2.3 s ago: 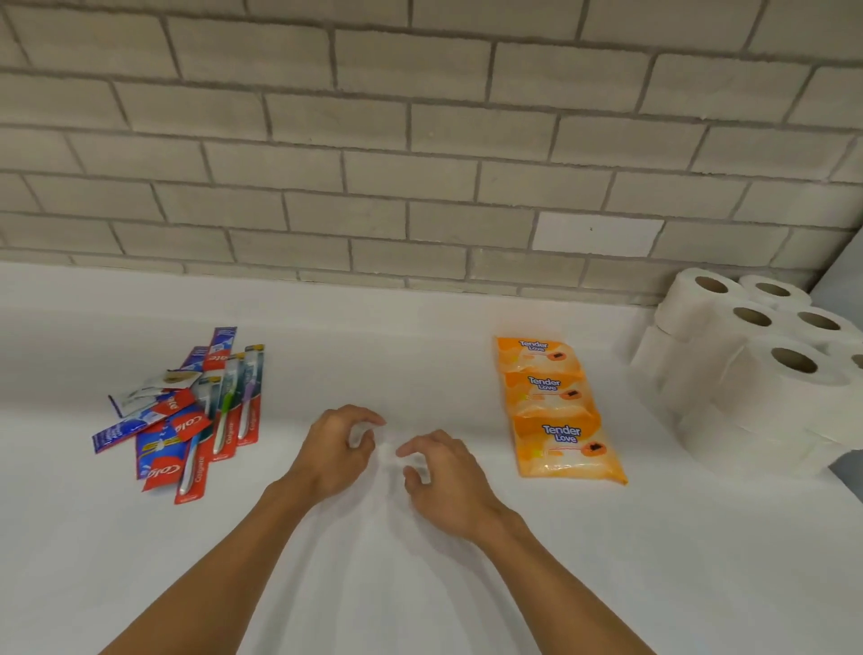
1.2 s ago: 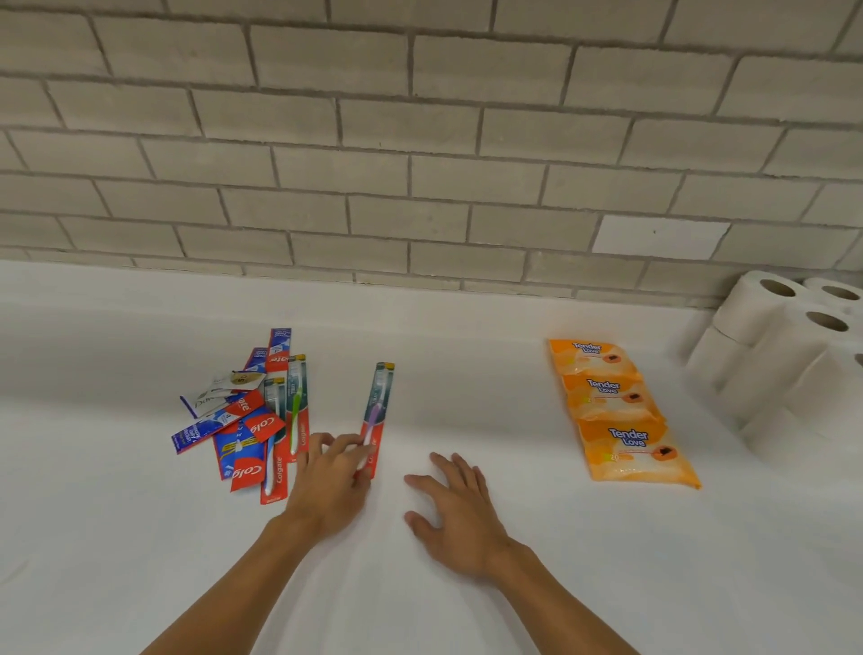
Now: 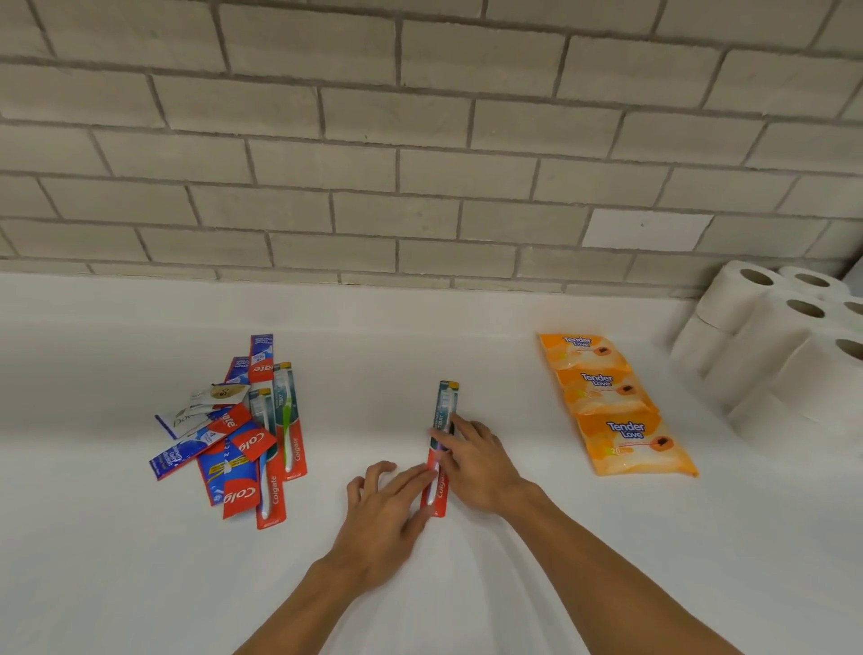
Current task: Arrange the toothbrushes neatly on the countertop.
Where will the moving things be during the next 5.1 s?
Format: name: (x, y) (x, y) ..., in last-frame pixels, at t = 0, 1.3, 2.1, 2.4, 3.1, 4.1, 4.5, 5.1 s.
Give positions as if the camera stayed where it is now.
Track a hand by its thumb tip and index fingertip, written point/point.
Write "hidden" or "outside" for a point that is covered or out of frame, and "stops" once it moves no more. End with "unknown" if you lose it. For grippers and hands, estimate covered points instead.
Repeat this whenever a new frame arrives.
purple toothbrush pack: (440, 447) (501, 391) (502, 378) stops
green toothbrush pack: (289, 420) (289, 420) (289, 420) (289, 420) (289, 420) (369, 430) (421, 473) (444, 479)
left hand: (436, 501)/(433, 462) (506, 436)/(497, 400) (506, 418)/(497, 381) (507, 417)/(497, 382) (396, 418)/(399, 383) (361, 466)/(366, 432) (424, 507)/(432, 460) (457, 554)/(441, 471)
right hand: (441, 449)/(432, 425) (496, 396)/(491, 373) (499, 383)/(494, 361) (499, 384)/(494, 361) (456, 409)/(436, 403) (424, 489)/(406, 467) (443, 473)/(429, 457) (442, 482)/(438, 450)

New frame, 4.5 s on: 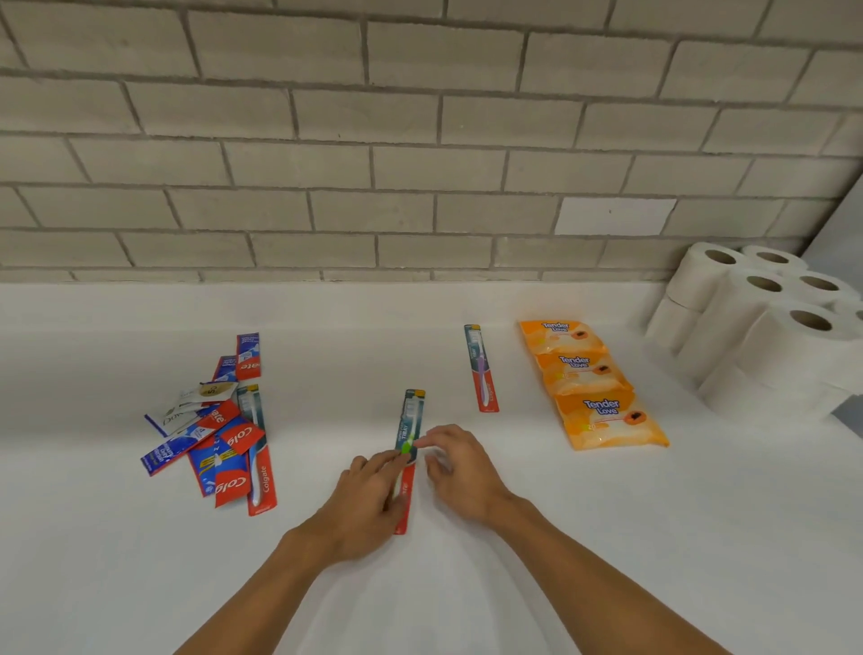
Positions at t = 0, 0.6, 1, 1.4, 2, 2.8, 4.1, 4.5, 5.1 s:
green toothbrush pack: (406, 456) (427, 461) (444, 432) (460, 399) (467, 370) stops
blue toothbrush pack: (258, 451) (258, 451) (258, 451) (258, 451) (258, 451) (258, 451) (258, 451) (253, 421) (346, 445)
left hand: (409, 487)/(415, 444) (440, 528)/(425, 453) (456, 486)/(447, 428) (466, 445)/(461, 394) (475, 408)/(468, 366) (475, 401)/(467, 361) (313, 436)/(317, 418) (276, 473)/(267, 442) (348, 492)/(354, 460)
right hand: (426, 455)/(414, 441) (426, 464)/(422, 434) (442, 440)/(438, 417) (481, 391)/(474, 387) (481, 375)/(479, 360) (479, 376)/(480, 359) (392, 459)/(381, 437) (391, 473)/(380, 443) (390, 474)/(382, 441)

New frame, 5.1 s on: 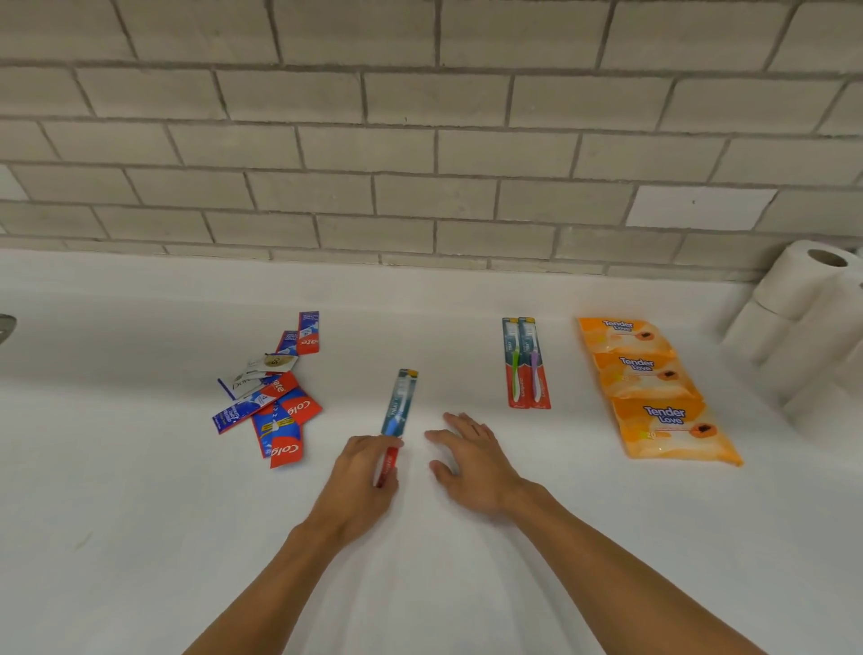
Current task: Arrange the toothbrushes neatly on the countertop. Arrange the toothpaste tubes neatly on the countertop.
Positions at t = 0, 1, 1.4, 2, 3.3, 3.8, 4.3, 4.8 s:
blue toothbrush pack: (394, 425) (456, 419) (481, 380) (499, 357) stops
left hand: (392, 470)/(400, 441) (448, 475)/(457, 432) (479, 432)/(479, 388) (502, 400)/(497, 361) (502, 397)/(497, 359) (461, 396)/(465, 372) (321, 409)/(333, 393) (272, 438)/(286, 424)
right hand: (433, 458)/(428, 425) (470, 424)/(460, 405) (526, 382)/(527, 367) (526, 377)/(530, 363) (525, 375)/(532, 361) (503, 376)/(487, 366) (377, 428)/(355, 429) (280, 465)/(278, 442)

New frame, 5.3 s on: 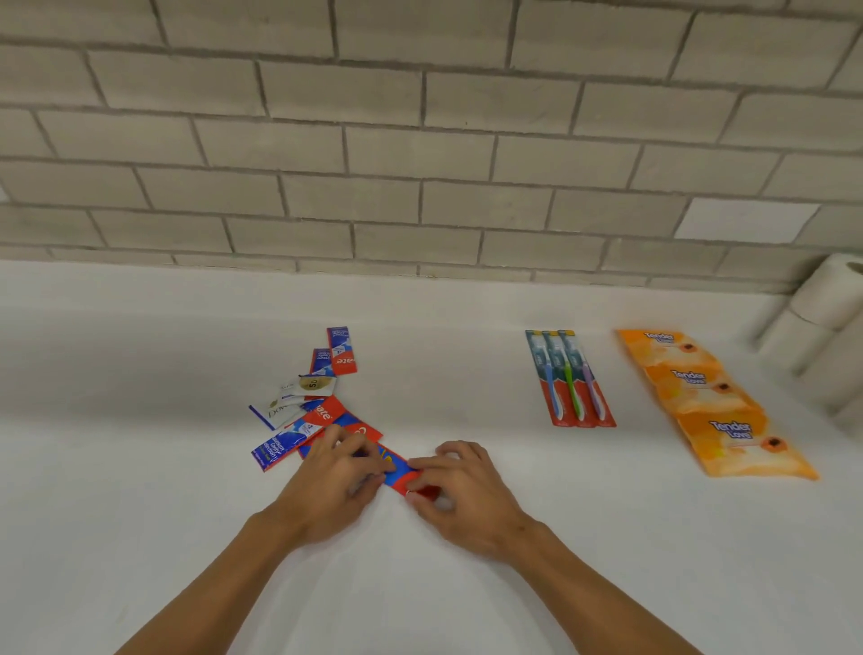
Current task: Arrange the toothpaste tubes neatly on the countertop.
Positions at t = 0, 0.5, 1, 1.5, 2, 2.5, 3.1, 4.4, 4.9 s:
Colgate toothpaste sachet with yellow mark: (394, 470) (435, 446) (442, 428) (451, 376) (448, 341) (448, 330) stops
Colgate toothpaste sachet with white text: (341, 350) (341, 350) (341, 350) (341, 350) (341, 350) (341, 350) (341, 350) (347, 349) (402, 371)
left hand: (382, 475)/(396, 461) (408, 464)/(421, 438) (429, 461)/(425, 441) (445, 400)/(438, 380) (443, 359)/(440, 346) (442, 352)/(442, 332) (442, 353)/(440, 330) (350, 357)/(349, 343) (406, 381)/(408, 369)
right hand: (411, 491)/(407, 486) (471, 465)/(459, 451) (465, 461)/(462, 436) (468, 406)/(467, 387) (467, 368)/(464, 349) (466, 354)/(465, 335) (464, 351)/(464, 333) (445, 390)/(440, 365) (442, 389)/(438, 372)

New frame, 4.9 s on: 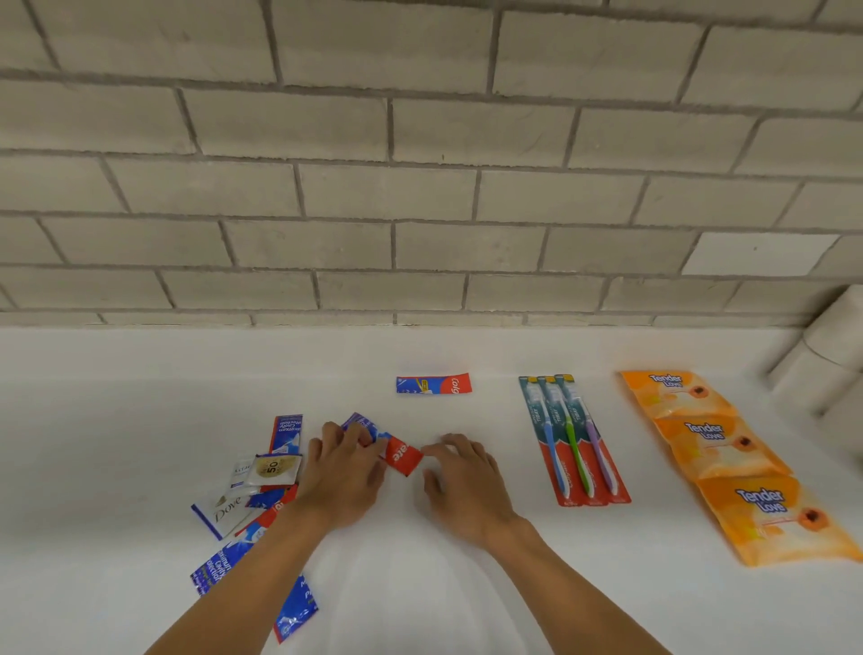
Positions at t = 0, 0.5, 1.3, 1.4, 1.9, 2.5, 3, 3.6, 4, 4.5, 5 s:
Colgate toothpaste sachet with white text: (380, 443) (409, 453) (428, 450) (428, 448) (429, 424) (435, 405) stops
left hand: (384, 459)/(387, 439) (400, 487)/(406, 461) (411, 482)/(408, 442) (416, 483)/(410, 443) (423, 457)/(414, 420) (427, 434)/(420, 404) (430, 432)/(420, 401) (431, 434)/(420, 401) (410, 442)/(408, 413) (316, 487)/(342, 457) (303, 518)/(309, 485)
right hand: (427, 468)/(422, 443) (430, 507)/(418, 480) (443, 487)/(447, 450) (439, 487)/(446, 448) (446, 457)/(452, 422) (451, 431)/(457, 402) (449, 429)/(455, 402) (450, 429)/(454, 401) (443, 448)/(439, 419) (379, 529)/(359, 509) (353, 558)/(350, 508)

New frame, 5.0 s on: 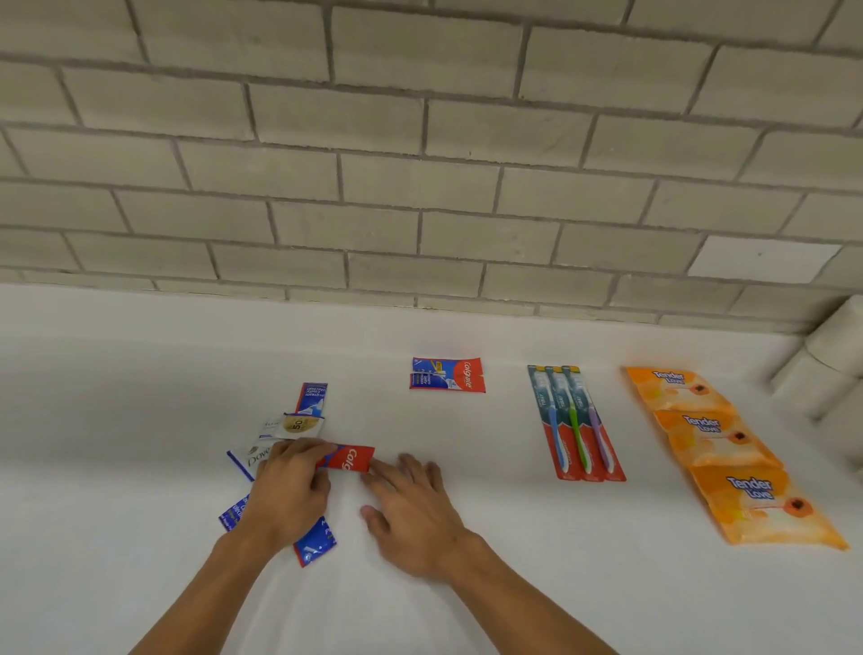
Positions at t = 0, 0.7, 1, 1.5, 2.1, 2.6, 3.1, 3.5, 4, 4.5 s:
Colgate toothpaste sachet with yellow mark: (337, 456) (397, 449) (423, 446) (441, 435) (446, 404) stops
Colgate toothpaste sachet with white text: (237, 513) (237, 513) (237, 513) (237, 513) (237, 513) (237, 513) (237, 513) (237, 513) (292, 487) (300, 486)
left hand: (324, 470)/(331, 443) (364, 458)/(369, 438) (393, 465)/(399, 435) (418, 476)/(414, 458) (438, 433)/(428, 401) (440, 429)/(430, 397) (439, 431)/(429, 396) (383, 439)/(401, 423) (273, 512)/(268, 479) (276, 516)/(280, 489)
right hand: (368, 505)/(367, 464) (420, 494)/(419, 460) (447, 490)/(444, 450) (460, 473)/(463, 436) (459, 435)/(468, 405) (459, 427)/(469, 398) (460, 429)/(466, 399) (425, 447)/(413, 436) (323, 468)/(339, 452) (320, 469)/(328, 462)

